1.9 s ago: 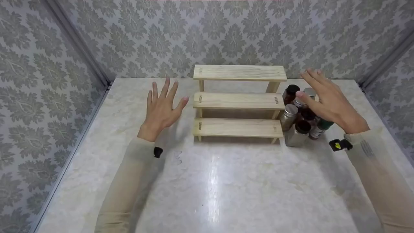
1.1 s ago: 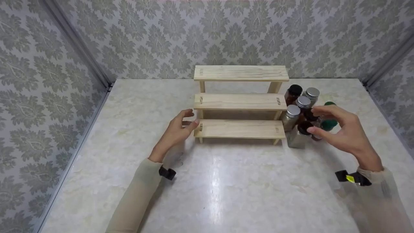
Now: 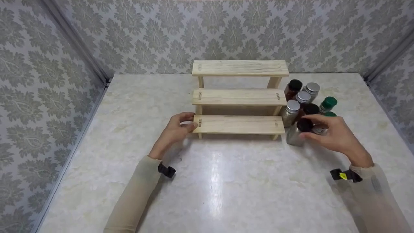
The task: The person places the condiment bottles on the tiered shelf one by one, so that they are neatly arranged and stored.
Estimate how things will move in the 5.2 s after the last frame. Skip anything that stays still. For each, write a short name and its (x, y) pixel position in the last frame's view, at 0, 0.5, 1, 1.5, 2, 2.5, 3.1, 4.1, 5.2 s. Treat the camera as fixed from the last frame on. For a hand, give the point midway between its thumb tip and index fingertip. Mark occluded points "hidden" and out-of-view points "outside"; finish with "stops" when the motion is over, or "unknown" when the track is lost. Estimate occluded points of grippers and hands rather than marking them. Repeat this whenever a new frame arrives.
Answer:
black-capped jar of gray-green spice: (299, 132) (304, 123) (292, 99) (268, 76) (242, 59) (224, 53) (212, 53) stops
right hand: (296, 125) (304, 114) (292, 89) (265, 64) (237, 45) (218, 39) (205, 40) (229, 37) (310, 82)

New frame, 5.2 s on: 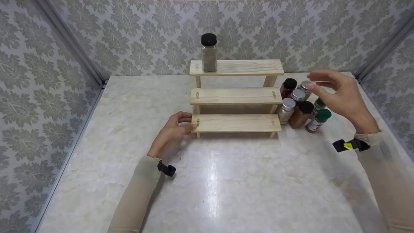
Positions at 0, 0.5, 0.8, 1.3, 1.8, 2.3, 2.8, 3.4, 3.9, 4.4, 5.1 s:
green-capped bottle of red spice: (318, 121) (318, 121) (318, 121) (317, 120) (322, 110) (319, 89) (296, 67) (261, 49) (239, 51) (231, 53) (230, 53)
right hand: (304, 80) (317, 106) (317, 111) (319, 112) (324, 100) (323, 78) (298, 57) (260, 37) (235, 39) (228, 41) (226, 42)

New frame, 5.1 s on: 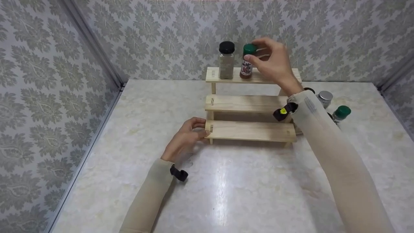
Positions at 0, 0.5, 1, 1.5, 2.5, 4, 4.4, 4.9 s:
green-capped bottle of gray spice: (340, 115) (340, 115) (340, 115) (340, 115) (339, 118) (351, 97) (349, 76) (327, 60)
right hand: (244, 50) (255, 49) (294, 56) (328, 73) (338, 106) (347, 91) (346, 70) (323, 53)

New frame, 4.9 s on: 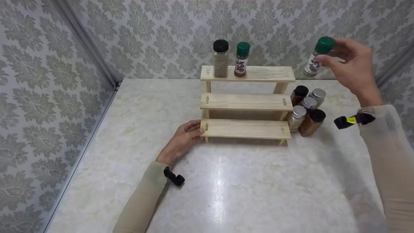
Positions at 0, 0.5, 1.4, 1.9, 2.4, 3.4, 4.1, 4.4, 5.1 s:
green-capped bottle of gray spice: (318, 57) (290, 52) (266, 59) stops
right hand: (316, 51) (286, 45) (261, 52) (261, 53) (281, 57) (309, 94) (313, 112) (311, 114) (315, 112)

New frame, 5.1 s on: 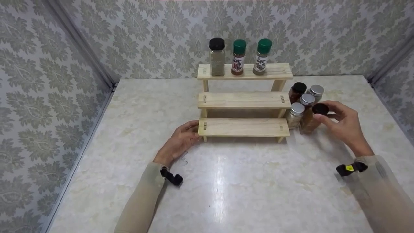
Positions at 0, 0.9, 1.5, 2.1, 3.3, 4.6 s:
black-capped jar of orange-brown spice: (314, 119) (317, 95) (303, 74) (287, 60) (280, 57) (280, 57)
right hand: (313, 108) (318, 83) (302, 60) (284, 47) (279, 42) (291, 103)

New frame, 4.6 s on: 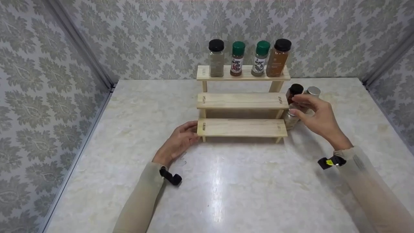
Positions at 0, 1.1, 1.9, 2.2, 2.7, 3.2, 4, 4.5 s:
silver-capped jar of beige spice: (291, 117) (292, 118) (293, 115) (298, 111) (300, 100) (283, 89) (249, 82) (232, 83)
right hand: (289, 104) (289, 110) (293, 106) (298, 101) (298, 89) (281, 79) (245, 71) (225, 72)

